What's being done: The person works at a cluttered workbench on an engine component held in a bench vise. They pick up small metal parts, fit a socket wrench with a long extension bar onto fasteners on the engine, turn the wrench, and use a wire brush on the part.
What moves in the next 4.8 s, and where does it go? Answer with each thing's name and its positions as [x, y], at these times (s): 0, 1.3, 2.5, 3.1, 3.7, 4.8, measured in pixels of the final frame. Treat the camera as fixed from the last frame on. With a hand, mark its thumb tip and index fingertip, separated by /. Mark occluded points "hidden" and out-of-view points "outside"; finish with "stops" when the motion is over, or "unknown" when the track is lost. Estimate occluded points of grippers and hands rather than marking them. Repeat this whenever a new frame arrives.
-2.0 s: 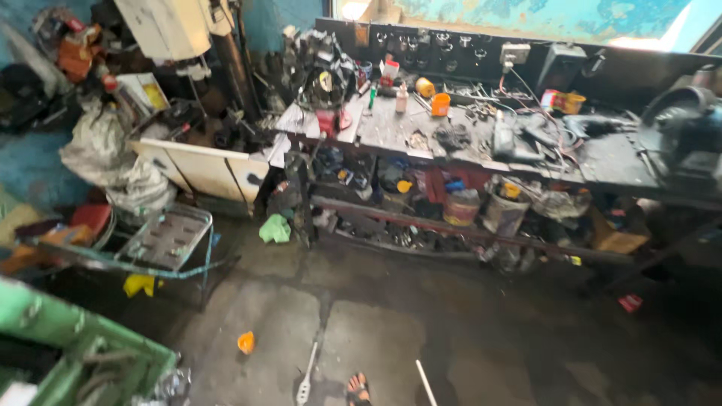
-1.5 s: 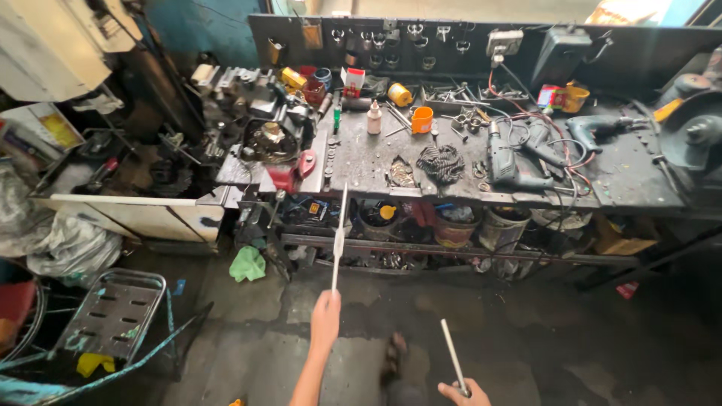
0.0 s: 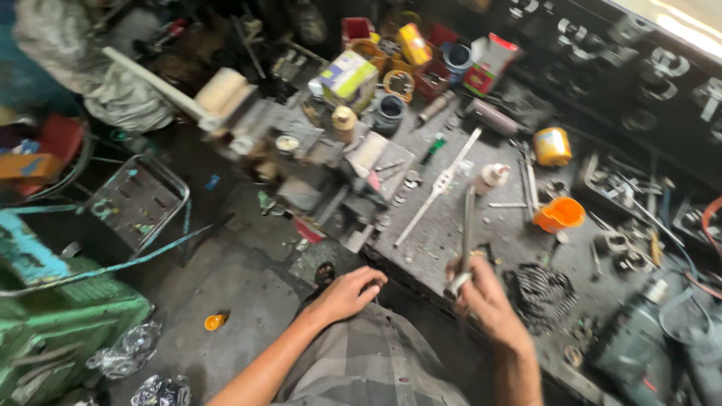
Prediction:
T-handle socket wrench: [466, 250] [272, 105] [262, 107] [250, 105] [266, 95] [252, 135]
left hand: [376, 288]/[381, 279] [243, 108]/[235, 67] [250, 135]/[214, 100] [235, 116]/[242, 77] [258, 110]/[267, 83] [239, 135]/[255, 119]
right hand: [463, 283]/[451, 269] [282, 130]/[259, 90] [302, 117]/[251, 105] [276, 132]/[252, 98] [275, 128]/[266, 76] [251, 176]/[267, 121]

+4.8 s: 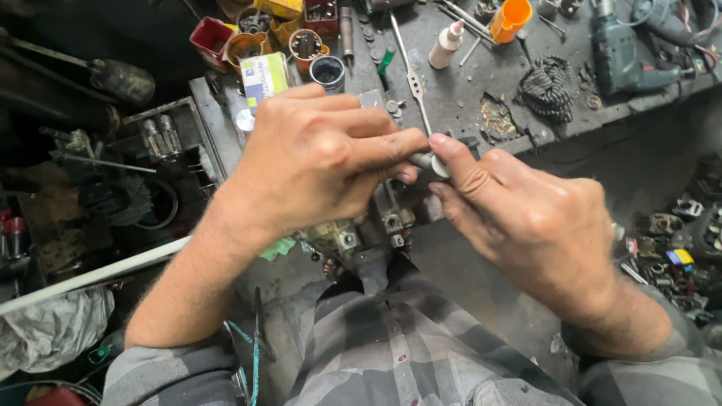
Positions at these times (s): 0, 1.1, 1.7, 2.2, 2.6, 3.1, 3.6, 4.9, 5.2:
T-handle socket wrench: [422, 159] [425, 165] [398, 151] [378, 252] [350, 334] [352, 375] [304, 379] [562, 237] [582, 212]
left hand: [413, 171]/[417, 144] [413, 189]/[407, 163] [437, 159]/[384, 147] [370, 272]/[387, 232] [345, 346]/[365, 324] [339, 394]/[367, 361] [295, 378]/[314, 354] [558, 235]/[555, 252] [586, 218]/[576, 211]
right hand: [444, 189]/[436, 132] [443, 160]/[413, 151] [415, 144]/[384, 128] [515, 149]/[546, 158] [442, 295]/[450, 301] [422, 381]/[428, 389] [366, 390]/[365, 396] [589, 277]/[605, 268] [608, 239]/[615, 232]

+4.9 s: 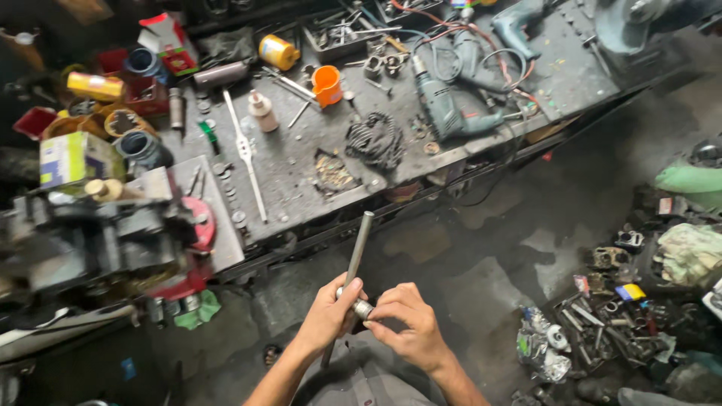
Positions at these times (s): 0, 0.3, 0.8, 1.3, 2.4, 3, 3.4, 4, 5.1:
T-handle socket wrench: [350, 284] [380, 256] [343, 202] [321, 178] [315, 184] [316, 184] [313, 182] stops
small yellow-handled file: [390, 43] [390, 43] [390, 43] [390, 43] [425, 95] [340, 154] [342, 141] [343, 146] [336, 142]
left hand: [355, 282]/[359, 300] [389, 262]/[388, 256] [348, 219]/[350, 204] [321, 189]/[325, 172] [322, 180]/[320, 167] [326, 175]/[319, 163] [324, 175]/[320, 159] [324, 170]/[321, 158] [327, 166]/[317, 157]
right hand: [367, 326]/[374, 315] [400, 283]/[404, 274] [364, 206]/[364, 204] [388, 61]/[394, 61] [417, 87]/[410, 86] [351, 155]/[345, 151] [343, 145]/[340, 144] [348, 147]/[345, 145] [342, 141]/[342, 139]

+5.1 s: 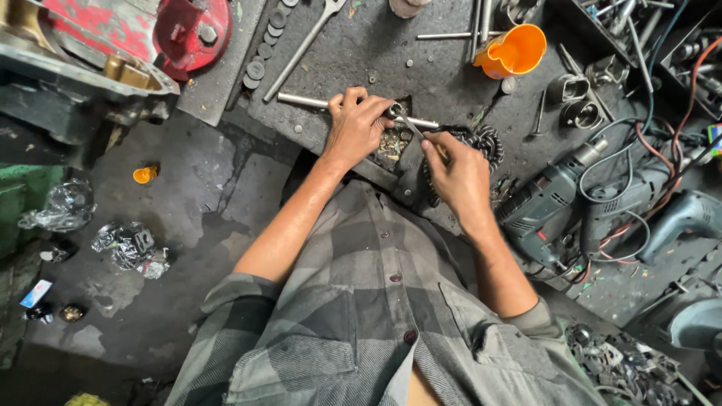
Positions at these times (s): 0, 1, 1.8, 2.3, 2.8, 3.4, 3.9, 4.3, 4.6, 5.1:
T-handle socket wrench: [359, 112] [360, 111] [358, 110] [358, 113] [380, 95] [377, 93] stops
small yellow-handled file: [420, 134] [419, 139] [416, 124] [424, 141] [432, 158] [433, 157] [417, 156] [428, 163] [430, 159] [415, 150]
left hand: [388, 122]/[392, 104] [387, 118]/[391, 100] [385, 120]/[392, 102] [392, 124]/[393, 108] [396, 129]/[407, 117] [389, 127]/[405, 118] [392, 125]/[406, 111] [389, 124]/[406, 112] [391, 131]/[407, 124] [391, 130]/[406, 120]
right hand: [424, 144]/[428, 136] [421, 146]/[426, 139] [417, 137]/[418, 129] [430, 150]/[433, 140] [438, 164]/[444, 155] [427, 157]/[431, 152] [414, 153]/[417, 150] [424, 163]/[428, 157] [424, 160]/[431, 157] [415, 153]/[419, 148]

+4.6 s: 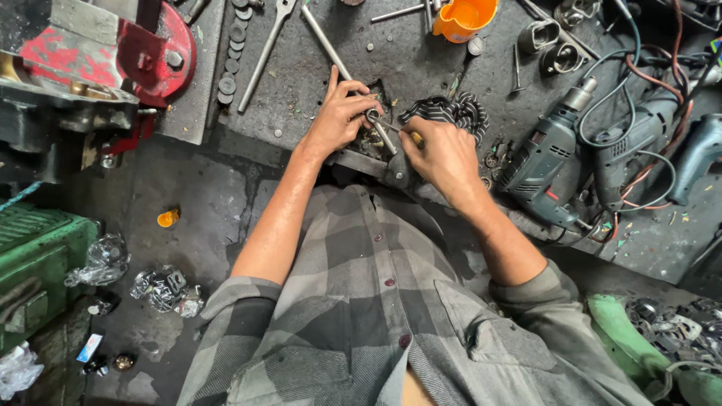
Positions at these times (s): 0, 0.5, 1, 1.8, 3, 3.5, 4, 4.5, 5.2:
T-handle socket wrench: [350, 81] [348, 80] [348, 82] [349, 81] [348, 81] [348, 83] [346, 97] [342, 132] [342, 132]
left hand: [370, 120]/[383, 108] [370, 119]/[381, 105] [372, 121]/[383, 106] [377, 119]/[383, 103] [373, 115]/[382, 99] [373, 115]/[381, 99] [381, 119]/[375, 102] [384, 123]/[368, 109] [387, 126]/[370, 113]
right hand: [403, 137]/[411, 133] [397, 135]/[399, 129] [404, 138]/[409, 136] [402, 137]/[405, 134] [403, 138]/[411, 138] [395, 138]/[402, 140] [415, 152]/[417, 129] [405, 144]/[405, 126] [407, 126]/[400, 117]

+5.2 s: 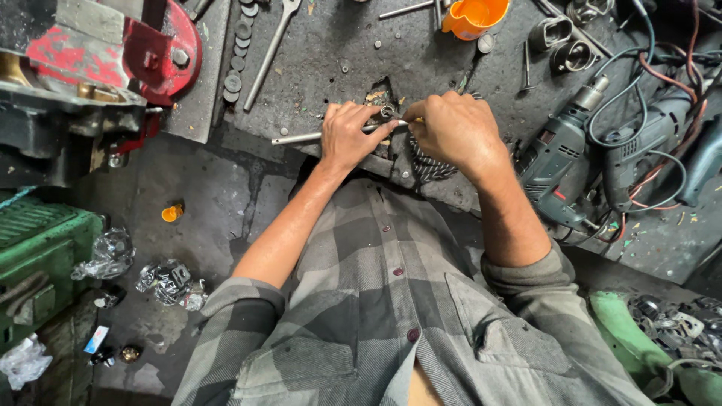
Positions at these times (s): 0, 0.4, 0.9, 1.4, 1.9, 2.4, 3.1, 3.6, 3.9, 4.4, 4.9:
T-handle socket wrench: [350, 131] [347, 134] [347, 139] [344, 138] [342, 139] [348, 127] [352, 128] [356, 124] [356, 126] [353, 125] [349, 113]
small yellow-handled file: [413, 120] [394, 121] [408, 130] [414, 126] [397, 147] [432, 138] [391, 147] [389, 141] [397, 134] [399, 133] [402, 140]
left hand: [396, 125]/[378, 111] [390, 125]/[374, 111] [391, 131]/[375, 115] [388, 131]/[372, 115] [382, 134]/[368, 119] [368, 124]/[351, 113] [375, 119]/[357, 104] [380, 121]/[371, 101] [378, 120]/[372, 104] [378, 119]/[370, 102] [368, 103]/[350, 96]
right hand: [417, 125]/[410, 117] [401, 138]/[393, 121] [415, 140]/[410, 130] [416, 136]/[411, 123] [400, 157]/[401, 140] [432, 151]/[435, 136] [388, 153]/[392, 139] [390, 150]/[392, 142] [394, 141]/[395, 131] [399, 145]/[402, 132] [406, 151]/[407, 138]

